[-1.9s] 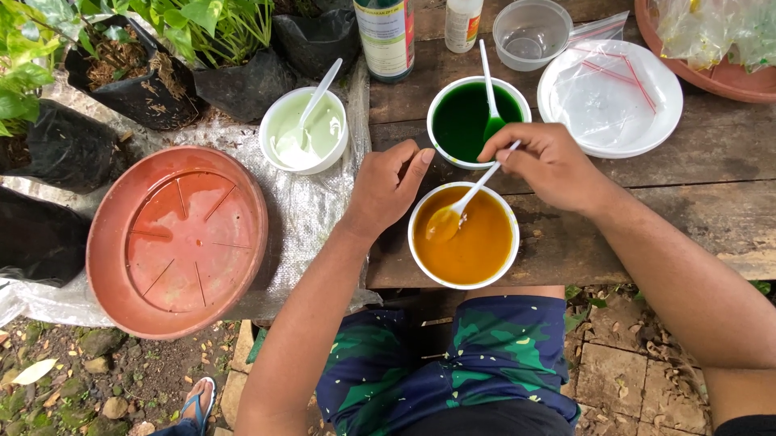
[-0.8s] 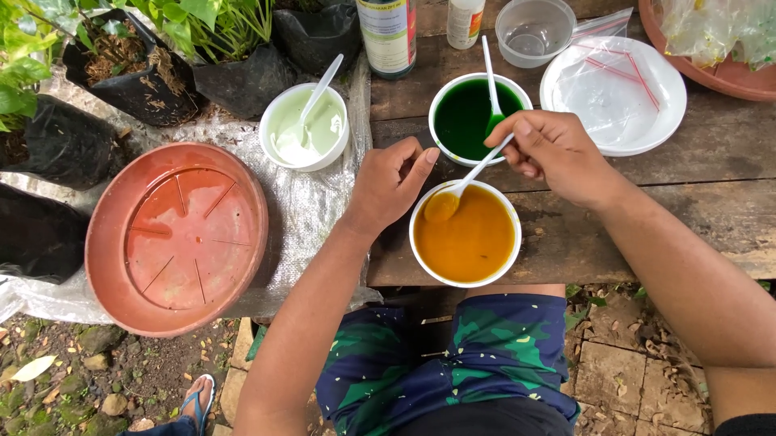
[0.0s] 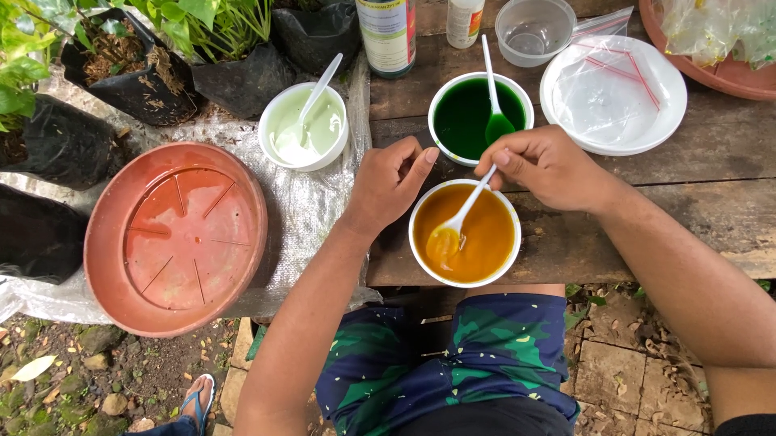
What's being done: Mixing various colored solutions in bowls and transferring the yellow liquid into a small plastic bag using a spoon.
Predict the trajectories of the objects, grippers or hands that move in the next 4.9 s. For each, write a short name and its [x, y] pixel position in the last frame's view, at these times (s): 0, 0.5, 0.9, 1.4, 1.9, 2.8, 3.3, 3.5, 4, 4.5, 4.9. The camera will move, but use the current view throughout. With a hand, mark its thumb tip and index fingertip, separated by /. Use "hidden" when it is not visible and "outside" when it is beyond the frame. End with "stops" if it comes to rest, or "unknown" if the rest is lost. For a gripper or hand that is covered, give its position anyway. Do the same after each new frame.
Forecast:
white plastic spoon with yellow stain: [462, 214] [488, 213] [481, 194] [469, 215] [482, 214] [467, 214] [487, 210] [469, 215] [473, 224] [491, 216] [471, 221]
right hand: [491, 152]/[476, 174] [500, 141]/[490, 175] [509, 129]/[494, 159] [491, 148]/[481, 177] [494, 142]/[487, 175] [488, 153]/[478, 179] [500, 137]/[491, 171] [491, 149]/[481, 178] [487, 157]/[483, 185] [497, 142]/[488, 173] [488, 166]/[481, 169]

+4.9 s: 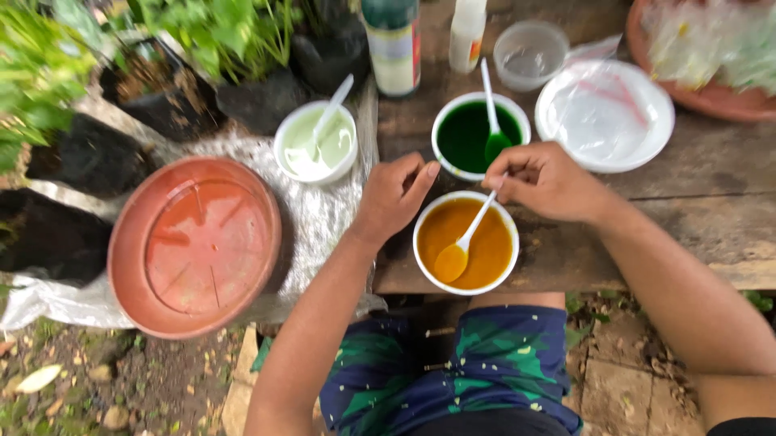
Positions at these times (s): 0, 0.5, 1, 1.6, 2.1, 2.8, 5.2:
small clear zip bag with red seal: hidden hidden hidden hidden [615, 77] [355, 255] [400, 225]
left hand: [433, 165]/[424, 190] [397, 203]/[402, 236] [390, 218]/[386, 242] [390, 210]/[381, 236] [390, 209]/[382, 236] [354, 271]/[371, 224] [381, 217]/[373, 227]
right hand: [486, 181]/[480, 184] [553, 153]/[550, 162] [638, 125]/[661, 105] [642, 120]/[640, 123] [623, 80]/[638, 46] [391, 232]/[398, 244] unknown

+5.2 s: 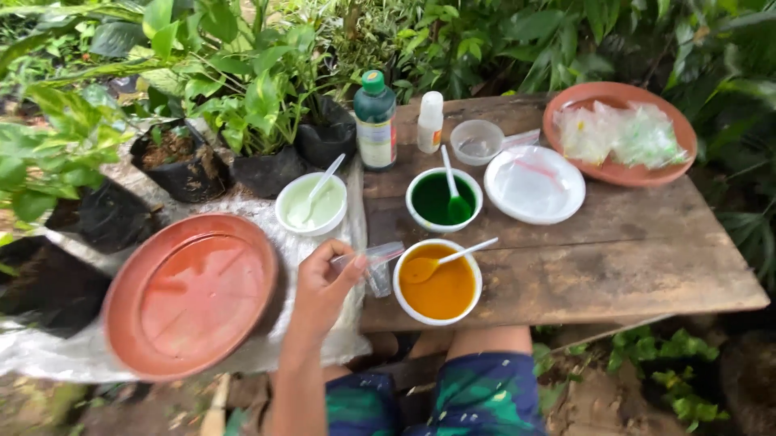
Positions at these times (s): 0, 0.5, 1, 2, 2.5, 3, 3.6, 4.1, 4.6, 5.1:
small clear zip bag with red seal: [377, 265] [377, 268] [367, 269] [369, 237] [394, 108] [432, 128] [413, 117] [400, 112] [410, 114] [412, 123]
left hand: [362, 259]/[354, 268] [361, 269]/[354, 273] [359, 266]/[350, 262] [354, 226]/[336, 229] [401, 97]/[394, 139] [455, 125]/[420, 155] [435, 122]/[419, 146] [446, 138]/[431, 161] [440, 141]/[431, 155] [430, 155]/[412, 170]

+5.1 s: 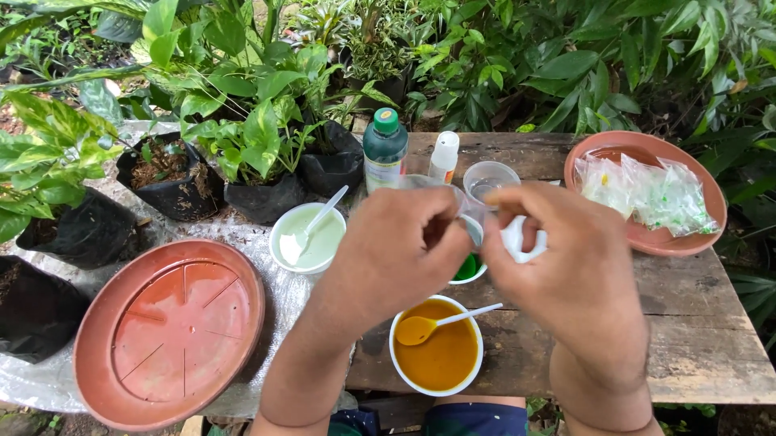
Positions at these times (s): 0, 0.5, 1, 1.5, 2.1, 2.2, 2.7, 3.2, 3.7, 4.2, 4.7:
small clear zip bag with red seal: [436, 189] [489, 171] [481, 184] [485, 227] [489, 249] [487, 244] [489, 265] [483, 231] [492, 245] [514, 228] [438, 267]
left hand: [454, 229]/[432, 244] [451, 202]/[409, 174] [440, 217]/[410, 161] [498, 270]/[487, 177] [496, 283]/[483, 208] [493, 285]/[482, 206] [486, 291]/[483, 234] [491, 262]/[469, 213] [482, 249]/[494, 199] [495, 194]/[492, 196] [477, 292]/[438, 253]
right hand: [494, 218]/[492, 210] [529, 202]/[514, 190] [522, 202]/[512, 196] [488, 218]/[525, 216] [480, 236]/[478, 229] [481, 246]/[480, 226] [489, 272]/[520, 290] [537, 257]/[498, 166] [462, 291]/[432, 173] [541, 263]/[489, 125] [583, 352]/[539, 211]

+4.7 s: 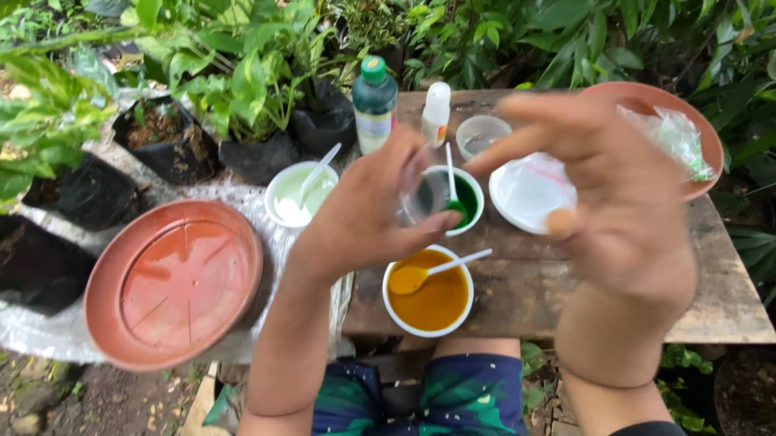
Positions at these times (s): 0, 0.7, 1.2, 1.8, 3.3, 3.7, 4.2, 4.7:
white plastic spoon with yellow stain: [436, 269] [434, 276] [440, 278] [441, 279] [449, 275] [450, 273] stops
small clear zip bag with red seal: [421, 196] [377, 266] [384, 266] [382, 275] [387, 269] [380, 271] [384, 273] [384, 276]
left hand: [459, 219]/[421, 182] [406, 288]/[379, 251] [412, 288]/[386, 251] [414, 302]/[377, 259] [412, 291]/[390, 249] [407, 295]/[387, 250] [409, 296]/[389, 262] [409, 297]/[390, 264]
right hand: [543, 235]/[509, 116] [478, 243]/[483, 231] [473, 255]/[477, 241] [479, 260]/[473, 243] [497, 256]/[481, 255] [501, 254]/[486, 254] [508, 253]/[491, 253] [511, 252]/[495, 253]

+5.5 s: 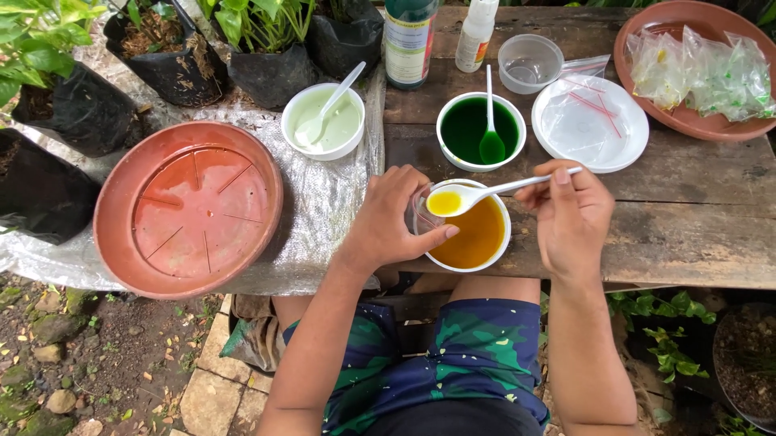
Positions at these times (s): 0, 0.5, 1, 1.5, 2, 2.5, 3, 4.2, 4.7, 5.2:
white plastic spoon with yellow stain: [497, 190] [460, 208] [434, 221] [507, 187] [501, 208] [495, 202] [492, 200] [499, 204] [506, 190] [488, 183]
small clear zip bag with red seal: [423, 212] [434, 215] [427, 219] [420, 212] [410, 199] [405, 201] [404, 206] [412, 208] stops
left hand: [452, 235]/[431, 198] [461, 241]/[439, 201] [458, 237]/[438, 202] [454, 232]/[421, 199] [437, 220]/[418, 187] [436, 226]/[411, 184] [435, 239]/[401, 190] [438, 234]/[414, 196] [441, 232]/[421, 196] [441, 230]/[428, 195]
right hand: [563, 169]/[542, 171] [494, 189]/[474, 192] [446, 214]/[422, 210] [573, 185]/[546, 181] [558, 183]/[539, 189] [551, 185]/[532, 187] [545, 185]/[525, 186] [557, 186]/[536, 188] [572, 173]/[550, 174] [556, 161]/[531, 164]

